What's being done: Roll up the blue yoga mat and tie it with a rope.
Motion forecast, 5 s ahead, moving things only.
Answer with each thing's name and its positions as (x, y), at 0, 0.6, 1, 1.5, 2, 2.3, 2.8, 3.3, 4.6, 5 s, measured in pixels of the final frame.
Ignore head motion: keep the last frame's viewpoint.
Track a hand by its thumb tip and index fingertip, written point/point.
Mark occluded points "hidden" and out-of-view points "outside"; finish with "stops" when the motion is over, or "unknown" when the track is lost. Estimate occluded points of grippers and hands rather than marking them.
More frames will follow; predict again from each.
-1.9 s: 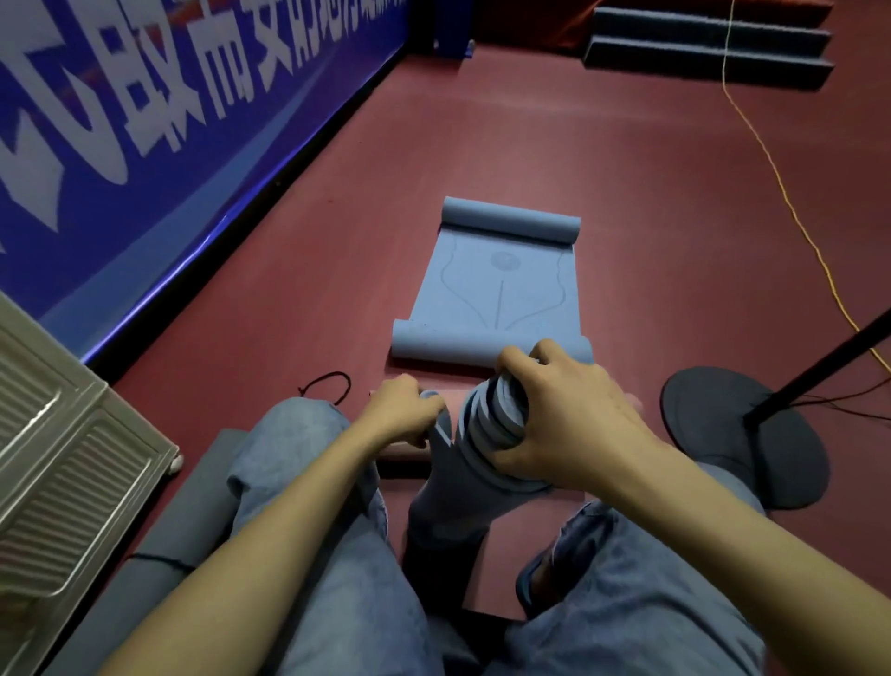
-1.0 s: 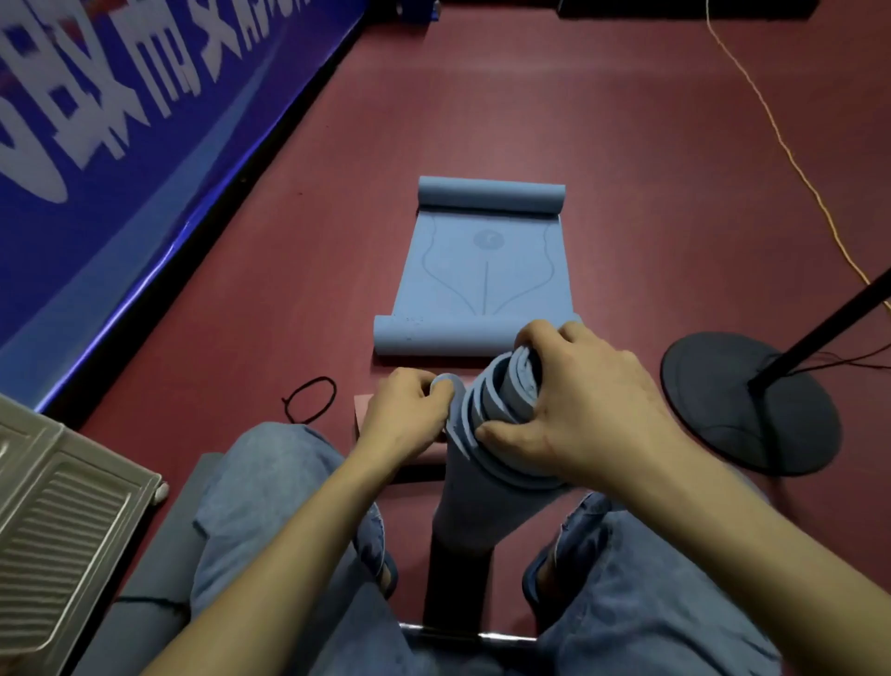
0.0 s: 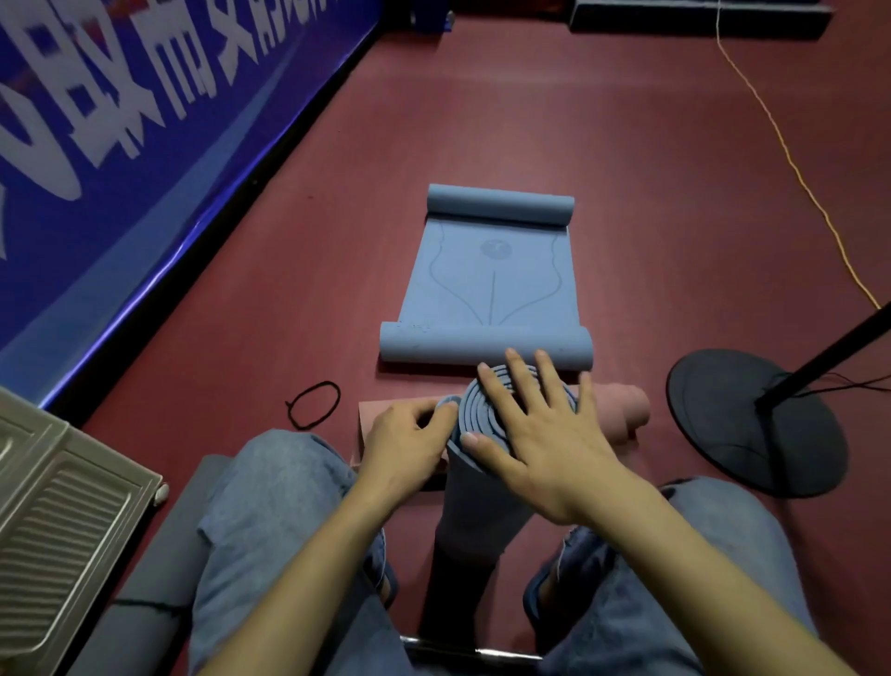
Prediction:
blue rolled yoga mat: (484, 467) (480, 451) (373, 553) (483, 434) (488, 457) stops
black rope loop: hidden hidden hidden hidden hidden hidden (283, 470) (288, 449) (478, 537) (462, 500)
left hand: (453, 400)/(455, 429) (437, 394)/(423, 427) (396, 375)/(402, 404) (431, 422)/(432, 386) (366, 383)/(380, 378) (332, 457)/(339, 462) (318, 480)/(297, 479) (290, 441)/(286, 450) (398, 531)/(398, 388) (416, 493)/(420, 407)
right hand: (469, 434)/(481, 359) (443, 487)/(499, 461) (420, 602)/(421, 551) (467, 445)/(515, 440) (606, 330)/(574, 343) (454, 380)/(455, 401) (401, 385)/(412, 396) (403, 376)/(411, 385) (566, 550)/(562, 421) (524, 502)/(498, 402)

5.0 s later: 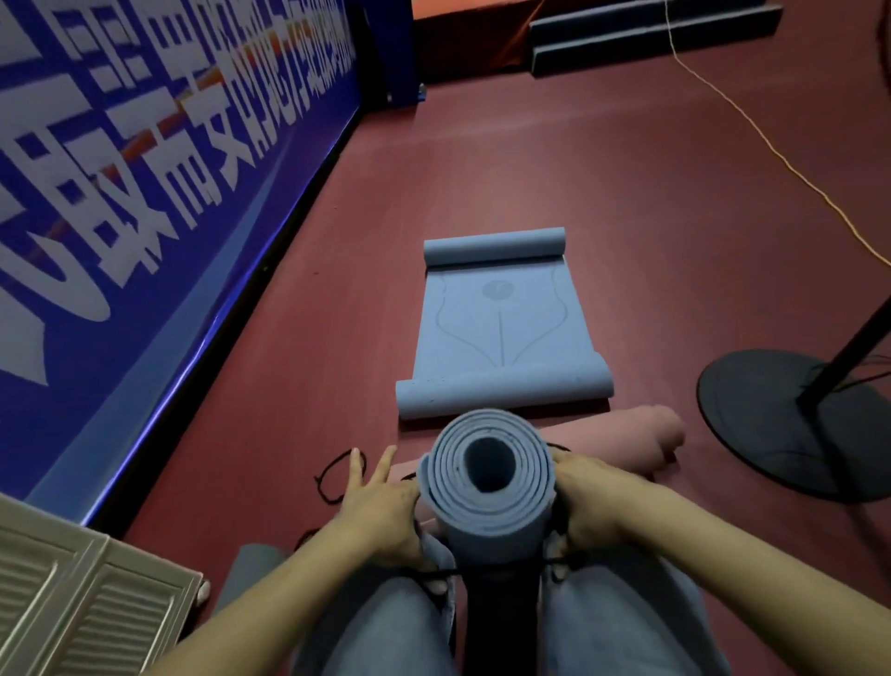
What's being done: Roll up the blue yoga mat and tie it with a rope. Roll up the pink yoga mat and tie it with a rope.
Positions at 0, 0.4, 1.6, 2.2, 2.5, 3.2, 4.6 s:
blue rolled yoga mat: (487, 509) (487, 509) (395, 351) (17, 663) outside hidden hidden
black rope loop: (490, 566) (517, 561) hidden outside stops
pink yoga mat: (578, 443) (578, 443) (578, 443) (578, 443) (578, 443) (578, 443) (514, 448)
left hand: (442, 566)/(436, 471) (451, 564)/(460, 535) (429, 432)/(380, 376) (159, 640)/(93, 628) outside (432, 458)/(425, 461) (414, 543)/(439, 514)
right hand: (552, 562)/(511, 456) (567, 523)/(557, 491) (484, 509)/(474, 432) (453, 535)/(447, 506) (463, 533)/(459, 509) (519, 482)/(532, 486) (548, 479)/(545, 456)

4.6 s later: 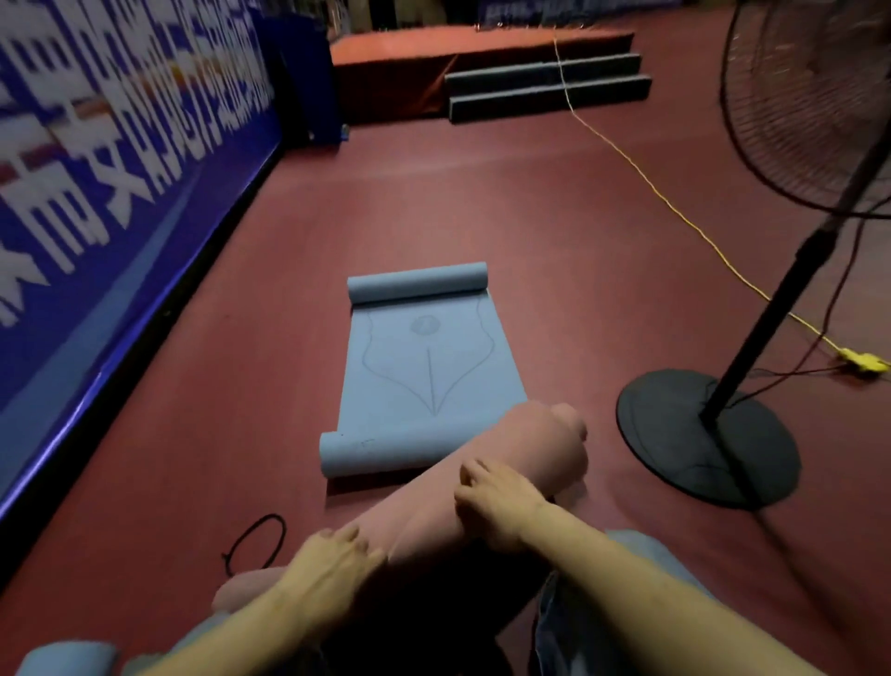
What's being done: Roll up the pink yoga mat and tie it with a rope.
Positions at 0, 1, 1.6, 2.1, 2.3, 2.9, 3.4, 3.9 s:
pink yoga mat: (432, 509) (414, 549) outside outside outside outside outside outside
left hand: (322, 639)/(352, 597) (154, 657)/(125, 657) unknown
right hand: (473, 535)/(470, 508) (554, 568)/(532, 540) outside outside outside outside outside outside

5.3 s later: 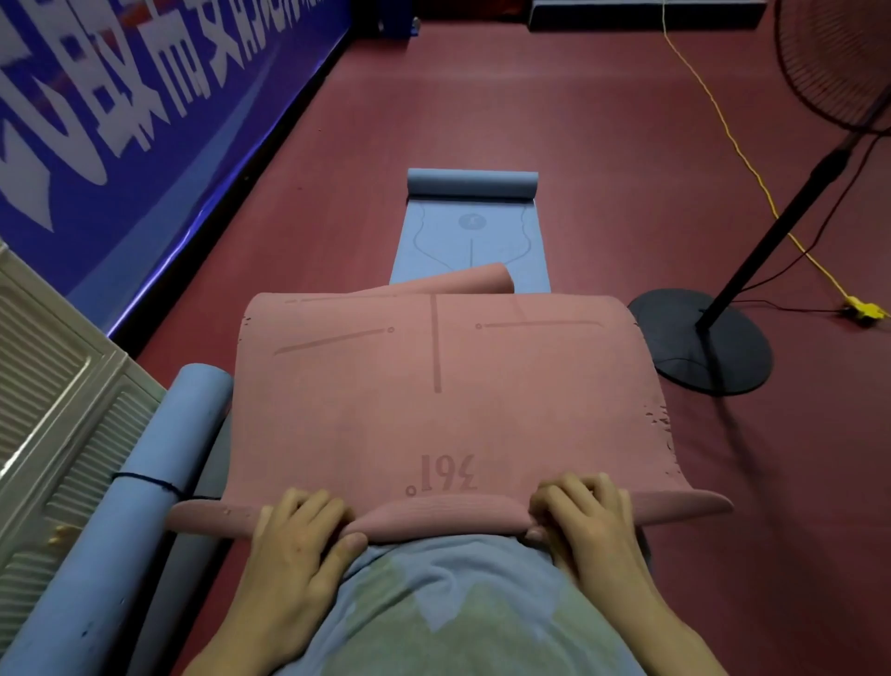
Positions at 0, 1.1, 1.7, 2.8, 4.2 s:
left hand: (362, 529)/(344, 540) (371, 504)/(354, 507) (369, 498)/(343, 511) (371, 490)/(351, 502) (378, 475)/(351, 479)
right hand: (529, 524)/(537, 519) (535, 498)/(544, 504) (532, 504)/(548, 506) (526, 492)/(547, 497) (516, 488)/(543, 480)

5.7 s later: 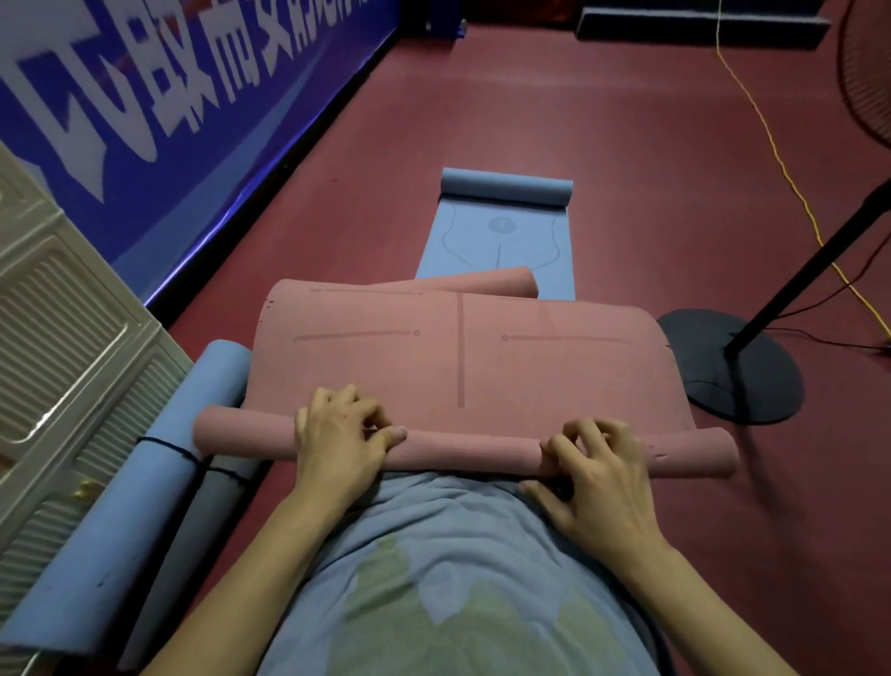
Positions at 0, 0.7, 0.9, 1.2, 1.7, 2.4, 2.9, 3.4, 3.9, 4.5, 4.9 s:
pink yoga mat: (464, 379) (461, 370) (460, 369) (468, 368) (483, 391) (482, 378) (481, 369) (484, 355) (484, 417) (471, 415) (470, 409)
left hand: (403, 429)/(382, 434) (425, 448)/(389, 436) (419, 432)/(385, 430) (423, 400)/(392, 421) (427, 441)/(401, 461) (435, 426)/(417, 424) (440, 443)/(424, 414) (467, 427)/(436, 381) (421, 509)/(408, 474) (413, 521)/(414, 486) (410, 525)/(436, 448)
right hand: (525, 484)/(560, 464) (536, 433)/(547, 430) (540, 413)/(552, 415) (548, 433)/(558, 412) (571, 481)/(589, 442) (568, 448)/(582, 424) (552, 401)/(565, 396) (570, 421)/(574, 389) (585, 548)/(586, 505) (548, 540)/(579, 499) (552, 514)/(563, 478)

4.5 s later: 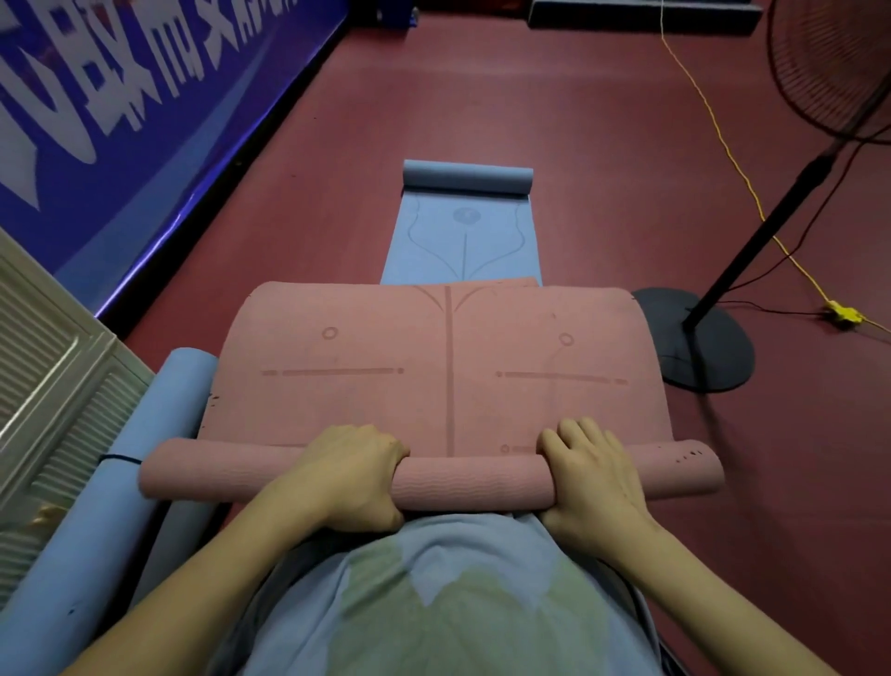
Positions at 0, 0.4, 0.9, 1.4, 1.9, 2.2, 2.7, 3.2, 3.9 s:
pink yoga mat: (445, 401) (444, 396) (453, 381) (456, 374) (462, 357) (461, 357) (457, 348) (463, 338) (465, 332)
left hand: (395, 509)/(394, 475) (393, 513)/(413, 437) (409, 454)/(401, 430) (410, 470)/(409, 409) (442, 450)/(420, 391) (436, 440)/(425, 392) (424, 422)/(417, 362) (440, 405)/(423, 351) (435, 389)/(427, 341)
right hand: (527, 514)/(554, 473) (529, 490)/(538, 455) (546, 485)/(539, 442) (531, 458)/(524, 407) (529, 429)/(523, 395) (544, 429)/(526, 396) (539, 415)/(512, 381) (516, 401)/(507, 350) (526, 391)/(516, 344)

